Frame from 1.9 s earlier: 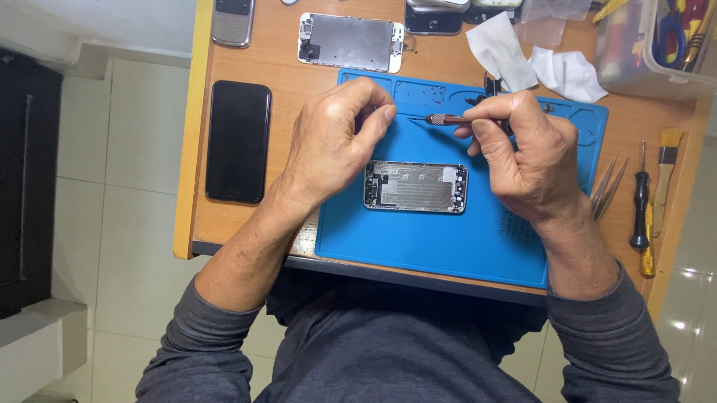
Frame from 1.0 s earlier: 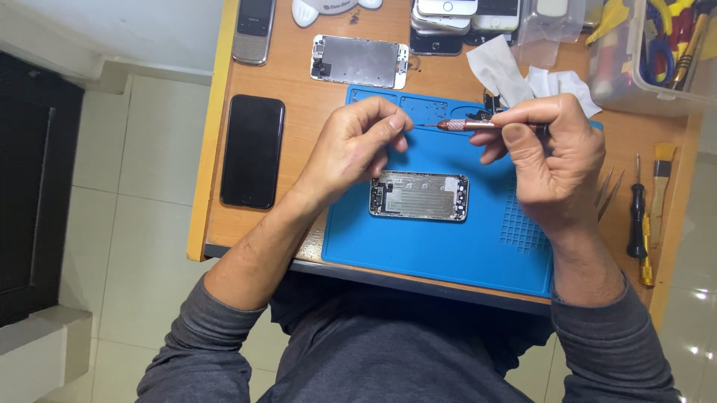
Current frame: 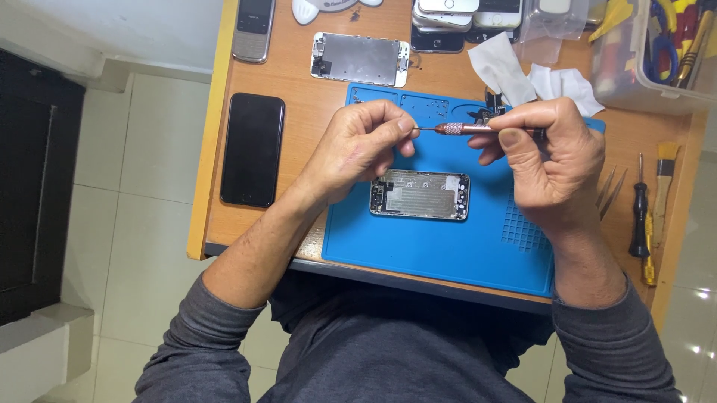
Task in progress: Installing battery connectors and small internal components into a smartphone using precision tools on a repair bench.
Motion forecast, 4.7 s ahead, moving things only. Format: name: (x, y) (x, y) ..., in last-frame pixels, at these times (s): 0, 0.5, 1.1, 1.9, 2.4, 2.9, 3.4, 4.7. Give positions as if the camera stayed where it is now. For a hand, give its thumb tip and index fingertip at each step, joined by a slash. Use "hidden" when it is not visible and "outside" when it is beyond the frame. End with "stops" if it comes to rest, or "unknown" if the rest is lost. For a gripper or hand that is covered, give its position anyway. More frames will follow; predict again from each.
copper-colored precision screwdriver: (482, 130) (481, 128) (479, 129) (487, 146) (469, 164) (461, 166) (458, 166) (440, 166)
left hand: (412, 119)/(412, 136) (406, 117)/(413, 130) (410, 119)/(414, 133) (395, 113)/(399, 131) (394, 125)/(393, 142) (392, 126)/(393, 143) (393, 126)/(392, 143) (399, 138)/(396, 148)
right hand: (504, 125)/(501, 125) (507, 132)/(502, 129) (504, 132)/(500, 129) (510, 143)/(507, 139) (481, 160)/(480, 161) (473, 161)/(475, 164) (469, 161)/(471, 164) (437, 164)/(454, 158)

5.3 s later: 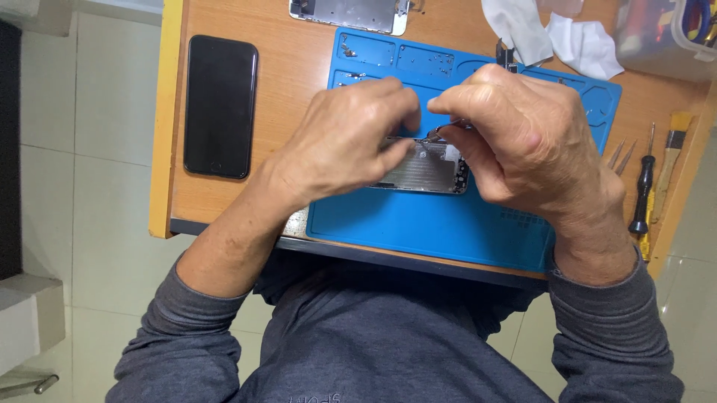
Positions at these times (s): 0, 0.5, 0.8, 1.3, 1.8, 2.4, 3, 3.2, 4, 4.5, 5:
copper-colored precision screwdriver: (446, 129) (449, 134) (450, 131) (447, 130) (447, 131) (444, 132) (442, 133) (444, 133) (448, 129) (462, 127) (452, 130)
left hand: (409, 143)/(405, 124) (403, 144)/(406, 133) (398, 142)/(405, 134) (396, 141)/(402, 135) (399, 141)/(404, 135) (398, 142)/(402, 135) (397, 141)/(402, 135) (401, 143)/(403, 133) (406, 145)/(406, 132) (410, 147)/(408, 133) (389, 137)/(399, 133)
right hand: (446, 117)/(440, 103) (434, 126)/(472, 125) (448, 119)/(458, 118) (452, 115)/(455, 117) (448, 122)/(455, 121) (448, 114)/(438, 117) (429, 127)/(435, 103) (451, 118)/(430, 102) (456, 109)/(441, 97) (466, 106)/(455, 94) (454, 110)/(441, 102)

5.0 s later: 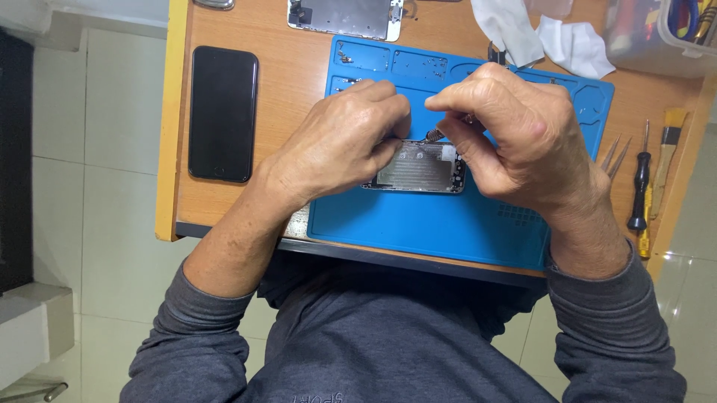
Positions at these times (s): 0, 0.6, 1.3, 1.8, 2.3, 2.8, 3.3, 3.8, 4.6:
copper-colored precision screwdriver: (445, 130) (443, 130) (449, 127) (461, 124) (458, 129) (454, 127) (448, 132) (463, 119) (464, 115)
open silver phone housing: (413, 167) (413, 166) (414, 167) (419, 166) (425, 166) (424, 166) (424, 166) (426, 162) (430, 161)
left hand: (386, 139)/(395, 135) (387, 139)/(395, 136) (403, 140)/(400, 135) (422, 132)/(410, 134) (401, 134)/(400, 134) (399, 136)/(400, 135) (399, 133)/(400, 136) (410, 139)/(408, 132) (412, 133)/(415, 134)
right hand: (446, 110)/(433, 103) (444, 112)/(433, 109) (451, 107)/(445, 114) (465, 97)/(457, 104) (461, 103)/(455, 112) (458, 105)/(453, 116) (453, 111)/(449, 122) (465, 97)/(464, 110) (471, 91)/(466, 101)

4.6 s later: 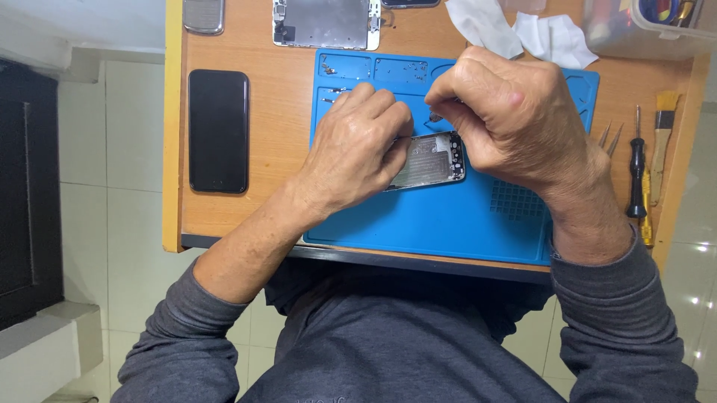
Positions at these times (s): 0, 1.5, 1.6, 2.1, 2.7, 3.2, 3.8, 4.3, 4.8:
copper-colored precision screwdriver: (440, 114) (441, 115) (441, 116) (441, 115) (430, 127) (428, 127) (425, 126) (417, 132) (437, 118)
left hand: (396, 136)/(397, 136) (400, 139)/(399, 136) (399, 138)/(400, 135) (399, 139)/(390, 130) (374, 136)/(377, 137) (373, 136)/(378, 137) (380, 130)/(377, 136) (385, 128)/(378, 136) (411, 139)/(400, 130)
right hand: (445, 90)/(440, 101) (445, 90)/(441, 104) (445, 91)/(442, 104) (446, 91)/(441, 99) (427, 107)/(430, 116) (429, 106)/(430, 112) (430, 106)/(429, 112) (427, 115)/(422, 126) (440, 96)/(436, 97)

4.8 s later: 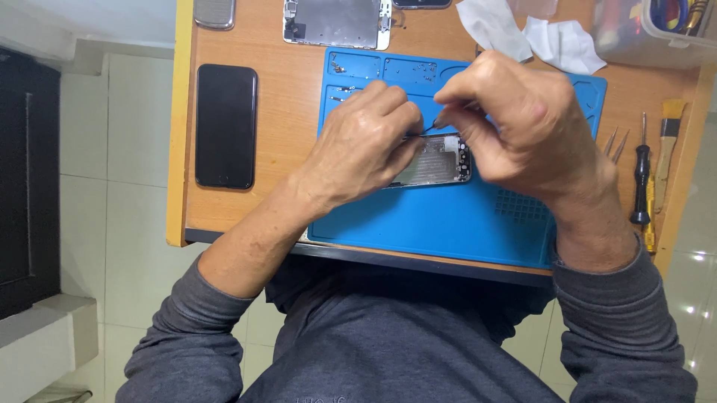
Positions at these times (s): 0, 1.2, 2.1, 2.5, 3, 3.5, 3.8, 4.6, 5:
copper-colored precision screwdriver: (446, 119) (452, 105) (455, 104) (458, 98) (461, 96) (543, 171) (545, 177) (559, 175) (557, 179)
left hand: (417, 139)/(407, 131) (359, 201)/(347, 196) (390, 192)/(370, 138) (389, 190)/(369, 136) (376, 187)/(370, 136) stops
right hand: (449, 98)/(445, 98) (470, 74)/(461, 86) (452, 86)/(460, 73) (443, 93)/(453, 81) (448, 93)/(457, 79) (527, 158)/(526, 156) (546, 178)/(548, 171) (542, 179)/(546, 166) (547, 187)/(548, 177)

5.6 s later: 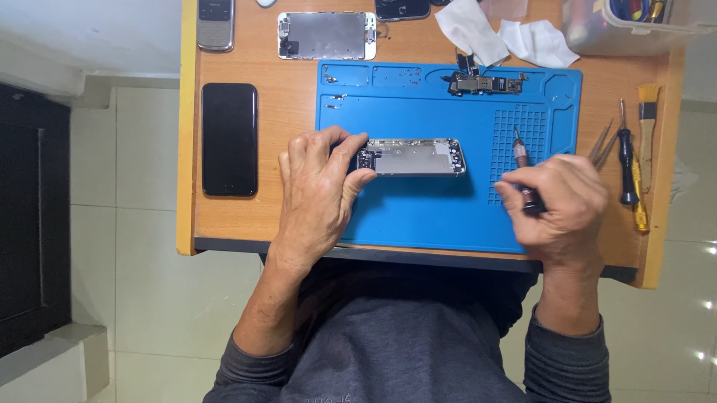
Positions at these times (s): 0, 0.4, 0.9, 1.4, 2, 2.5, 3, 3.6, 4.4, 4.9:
copper-colored precision screwdriver: (524, 167) (504, 174) (512, 178) stops
left hand: (369, 178)/(365, 137) (369, 180)/(364, 137) (377, 187)/(366, 137) (384, 188)/(371, 155) (536, 299)/(567, 284) (538, 333)/(553, 314) (551, 337)/(535, 320) (556, 326)/(529, 311) (563, 307)/(585, 281) (487, 250)/(487, 240)
right hand: (497, 181)/(508, 180) (505, 188)/(485, 185) (525, 174)/(506, 172) (555, 167)/(535, 157) unknown

